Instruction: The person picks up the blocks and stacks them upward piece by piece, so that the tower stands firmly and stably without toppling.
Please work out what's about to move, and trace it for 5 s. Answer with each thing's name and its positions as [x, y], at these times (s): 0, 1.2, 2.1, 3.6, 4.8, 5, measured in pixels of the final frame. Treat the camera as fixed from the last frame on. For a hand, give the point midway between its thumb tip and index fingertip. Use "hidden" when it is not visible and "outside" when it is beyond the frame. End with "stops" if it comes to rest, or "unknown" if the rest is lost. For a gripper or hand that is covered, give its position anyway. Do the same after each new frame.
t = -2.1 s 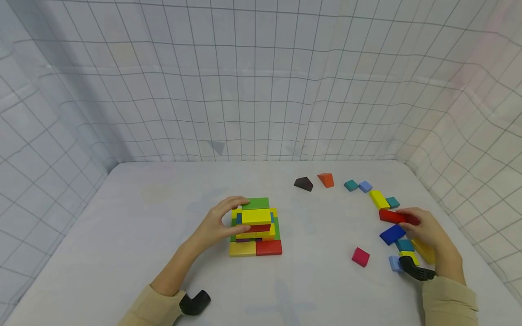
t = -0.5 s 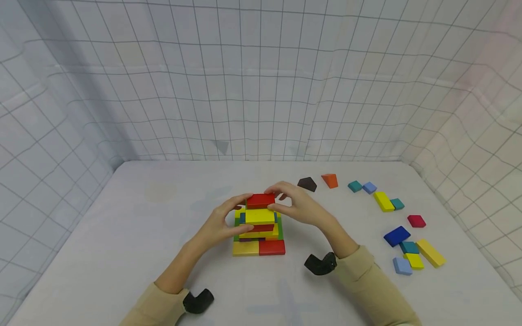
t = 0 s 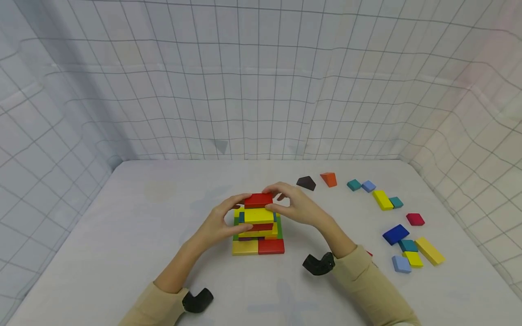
dark blue rectangular block: [396, 235] [392, 233] [293, 205] [259, 211] stops
right hand: [257, 201] [387, 229] [295, 207] [259, 207] [351, 255] [349, 254]

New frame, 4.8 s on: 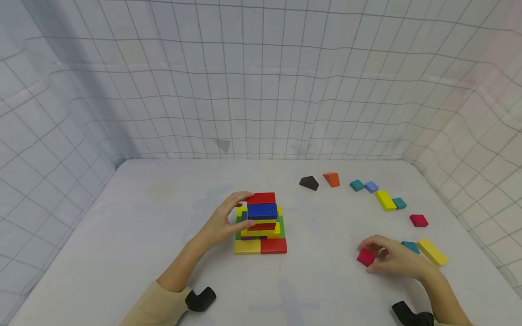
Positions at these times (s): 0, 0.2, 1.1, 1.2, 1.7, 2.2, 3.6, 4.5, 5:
magenta square block: [366, 257] [364, 255] [272, 195] [265, 195] [254, 196] stops
magenta square block: [418, 220] [418, 220] [418, 220] [418, 220] [418, 220] [418, 220] [411, 215] [272, 195] [268, 195]
right hand: [355, 256] [353, 254] [266, 198] [258, 198] [249, 195] [267, 191] [397, 214] [263, 198] [259, 196]

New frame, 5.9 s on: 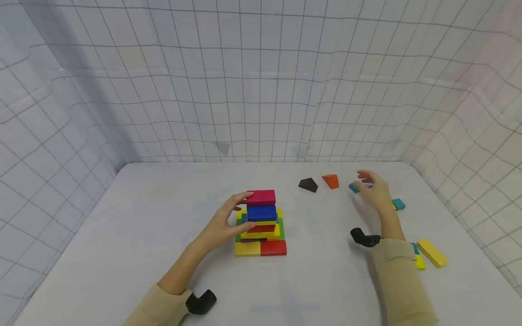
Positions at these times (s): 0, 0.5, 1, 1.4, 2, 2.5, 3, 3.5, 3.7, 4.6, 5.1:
light blue square block: [369, 186] [370, 187] [345, 169] [280, 195] [254, 209] stops
light blue square block: [402, 265] [402, 265] [402, 265] [402, 265] [402, 265] [402, 265] [402, 265] [402, 265] [402, 265] [389, 256] [373, 243]
right hand: [346, 177] [363, 188] [339, 172] [277, 198] [249, 214] [249, 215] [255, 212] [351, 226] [379, 248] [373, 258] [361, 242]

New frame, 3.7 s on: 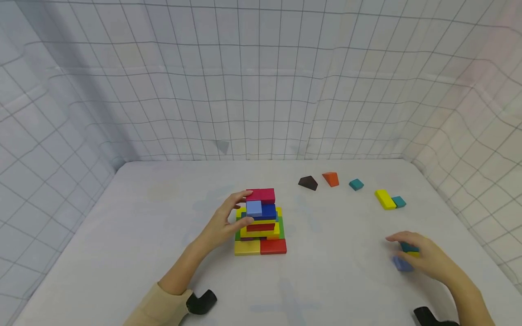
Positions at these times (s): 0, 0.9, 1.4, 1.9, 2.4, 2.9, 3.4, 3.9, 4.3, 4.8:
light blue square block: [402, 264] [390, 255] [373, 241] [293, 208] [272, 210] stops
right hand: [379, 246] [373, 256] [361, 240] [287, 213] [265, 213] [261, 212] [259, 205] [312, 172] [346, 183] [344, 185]

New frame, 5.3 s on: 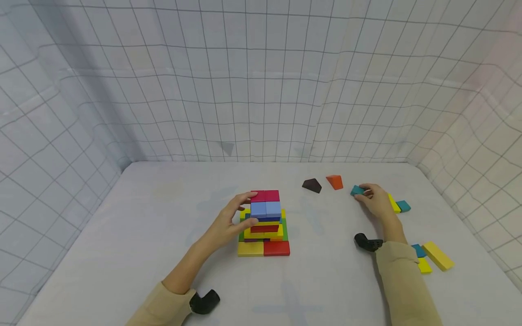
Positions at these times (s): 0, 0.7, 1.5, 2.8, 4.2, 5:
teal square block: [358, 191] [267, 189] [258, 193] stops
teal square block: [404, 206] [404, 206] [404, 206] [405, 208] [275, 193] [272, 193]
right hand: [348, 189] [261, 191] [250, 195] [393, 207] [267, 195] [264, 193]

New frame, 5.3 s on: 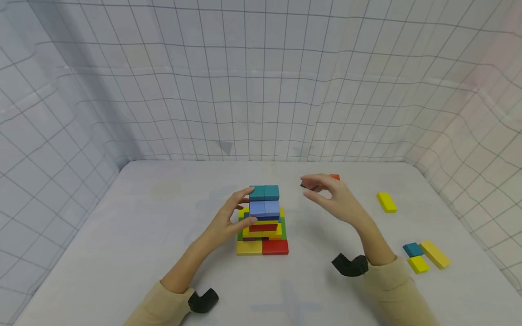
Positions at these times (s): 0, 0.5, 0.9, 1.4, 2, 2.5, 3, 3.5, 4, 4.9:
teal square block: [413, 249] [413, 249] [413, 249] [392, 229] [294, 201] [261, 202] stops
right hand: [295, 189] [383, 226] [406, 247] [380, 230] [287, 204] [252, 206] [249, 207] [249, 209] [291, 202] [402, 266]

